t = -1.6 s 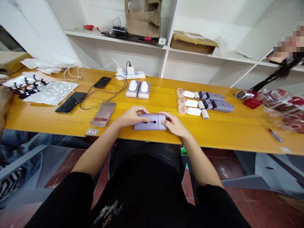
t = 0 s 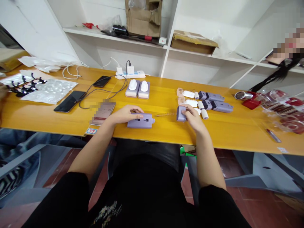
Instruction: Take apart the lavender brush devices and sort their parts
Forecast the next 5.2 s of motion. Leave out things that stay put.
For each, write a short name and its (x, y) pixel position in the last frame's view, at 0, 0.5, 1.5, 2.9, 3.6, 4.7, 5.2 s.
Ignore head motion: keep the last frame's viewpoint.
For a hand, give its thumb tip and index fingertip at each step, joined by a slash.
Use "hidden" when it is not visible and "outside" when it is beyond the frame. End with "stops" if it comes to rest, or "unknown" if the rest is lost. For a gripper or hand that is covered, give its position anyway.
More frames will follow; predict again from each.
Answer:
lavender brush body: (140, 121) (146, 119) (148, 121) (148, 121) (154, 121) (226, 116) (231, 117)
lavender end cap: (181, 113) (179, 111) (171, 112) (211, 114) (215, 115) stops
thin clear plastic insert: (166, 115) (164, 104) (164, 112) (158, 102) (149, 100) (156, 108) (162, 116)
left hand: (144, 117)/(144, 115) (149, 112)/(150, 110) (166, 113)/(162, 117) (156, 105)/(161, 99) (148, 104)/(151, 101) (154, 110)/(157, 107) (160, 119)/(165, 110)
right hand: (181, 111)/(180, 107) (180, 108)/(180, 105) (169, 114)/(168, 102) (217, 110)/(216, 111) (152, 128)/(151, 116) (230, 121)/(228, 113) (195, 119)/(193, 110)

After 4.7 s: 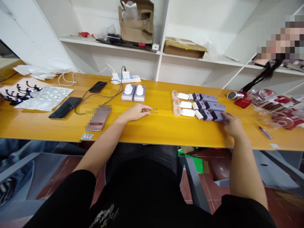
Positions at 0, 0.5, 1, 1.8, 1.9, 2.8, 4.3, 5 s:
thin clear plastic insert: (152, 111) (158, 118) (167, 115) (189, 107) (189, 107) hidden hidden hidden
lavender brush body: (139, 94) (139, 94) (139, 94) (139, 94) (139, 94) (139, 94) (149, 100) (148, 108)
translucent pink cap: (139, 99) (139, 99) (139, 99) (139, 99) (139, 99) (139, 99) hidden (158, 107)
white oval brush pad: (140, 90) (140, 90) (140, 90) (140, 90) (140, 90) (140, 90) (149, 95) (148, 104)
left hand: (149, 113)/(152, 110) (156, 122)/(160, 112) (161, 121)/(165, 108) (156, 115)/(159, 110) (156, 116)/(159, 110) (156, 117)/(159, 112) (144, 97)/(143, 98) (147, 116)/(145, 101)
right hand: (224, 121)/(221, 113) (188, 119)/(187, 111) (175, 117)/(170, 113) (193, 108)/(190, 106) (193, 108)/(190, 106) (192, 114)/(187, 112) (149, 104)/(153, 101) (153, 116)/(153, 98)

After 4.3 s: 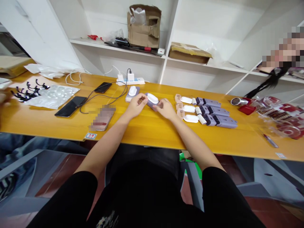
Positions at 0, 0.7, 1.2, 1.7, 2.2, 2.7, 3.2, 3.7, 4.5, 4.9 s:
lavender brush body: (152, 103) (151, 110) (151, 111) (151, 111) (150, 111) (146, 110) (147, 111) (147, 111) (149, 122) (149, 127)
translucent pink cap: hidden (161, 110) (161, 111) (161, 111) (160, 112) (162, 109) (178, 124) (179, 126) stops
white oval brush pad: (153, 98) (151, 107) (151, 107) (151, 108) (150, 108) (146, 106) (146, 107) (146, 107) (149, 118) (149, 123)
lavender end cap: hidden (143, 109) (143, 109) (143, 109) (141, 110) (138, 108) (139, 109) (138, 109) (138, 119) (138, 125)
left hand: (148, 100)/(147, 101) (150, 118)/(148, 103) (149, 118)/(148, 105) (148, 119)/(147, 106) (146, 119)/(146, 106) (143, 118)/(142, 105) (144, 118)/(143, 105) (144, 118)/(143, 105) (145, 130)/(147, 115) (147, 136)/(146, 118)
right hand: (153, 107)/(156, 104) (156, 118)/(156, 101) (157, 119)/(156, 106) (157, 119)/(155, 106) (156, 120)/(153, 106) (157, 117)/(156, 103) (176, 127)/(176, 122) (180, 131)/(182, 132) (154, 122)/(153, 114) (152, 127)/(152, 122)

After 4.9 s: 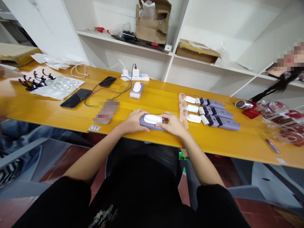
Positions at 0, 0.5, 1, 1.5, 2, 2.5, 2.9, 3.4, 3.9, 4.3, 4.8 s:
white oval brush pad: (153, 119) (152, 118) (150, 118) (149, 118) (148, 117) (148, 118) (148, 118) (147, 118) (148, 116) (189, 113) (194, 127)
left hand: (149, 132)/(150, 115) (149, 130)/(148, 115) (149, 131)/(148, 116) (150, 131)/(147, 117) (151, 130)/(147, 117) (150, 131)/(148, 117) (150, 131)/(148, 114) (150, 132)/(147, 106) stops
right hand: (155, 123)/(155, 119) (152, 121)/(153, 118) (145, 121)/(148, 117) (145, 120)/(149, 115) (141, 120)/(146, 116) (144, 120)/(147, 116) (145, 120)/(148, 116) (143, 121)/(142, 114) (143, 116)/(146, 113) (186, 113)/(189, 111) (194, 128)/(192, 125)

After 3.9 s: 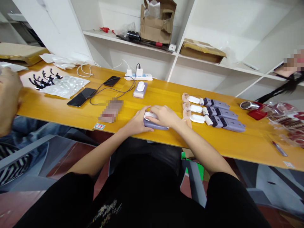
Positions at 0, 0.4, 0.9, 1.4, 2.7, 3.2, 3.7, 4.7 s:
lavender brush body: (156, 124) (155, 122) (155, 122) (155, 121) (155, 121) (155, 119) (153, 116) (150, 116)
white oval brush pad: (151, 116) (193, 113) (197, 127) stops
small white end piece: hidden (168, 124) (169, 124) (168, 123) (169, 122) (168, 122) (167, 124) (173, 127)
lavender end cap: (145, 120) (146, 120) (145, 120) (145, 120) (145, 120) (144, 115) (143, 111) (140, 112)
left hand: (154, 132)/(151, 107) (152, 131)/(151, 107) (152, 130)/(151, 108) (153, 130)/(154, 110) (152, 129)/(154, 114) (152, 126)/(156, 111) (162, 131)/(163, 112) (159, 127)/(160, 112)
right hand: (146, 116)/(149, 113) (190, 113)/(192, 112) (197, 129)/(195, 126) (171, 119)/(173, 110) (168, 120)/(169, 117) (167, 119)/(167, 118) (163, 121)/(167, 121) (172, 124)/(174, 118)

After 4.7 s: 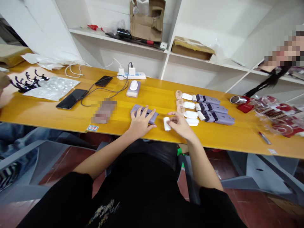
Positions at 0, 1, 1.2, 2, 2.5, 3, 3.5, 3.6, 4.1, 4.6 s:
lavender brush body: (144, 114) (146, 116) (147, 116) (145, 112) (146, 111) (143, 110) (145, 114) (145, 114) (144, 114) (139, 108)
small white end piece: (167, 124) (204, 125) stops
lavender end cap: (134, 111) (136, 115) (136, 114) (137, 105) (148, 97) (157, 108) (159, 117) (159, 117) (160, 116) (169, 108)
left hand: (154, 125)/(154, 110) (141, 123)/(141, 105) (141, 124)/(141, 104) (139, 107)/(136, 103) (147, 115)/(144, 105) (140, 108)/(134, 104) (141, 108)/(138, 104) (141, 108)/(138, 104) (137, 106)/(136, 105) (128, 102)/(130, 105)
right hand: (166, 121)/(168, 115) (203, 121)/(207, 122) (202, 113)/(201, 114) (148, 118)/(151, 112) (157, 108)/(158, 106) (157, 112)/(158, 109) unknown

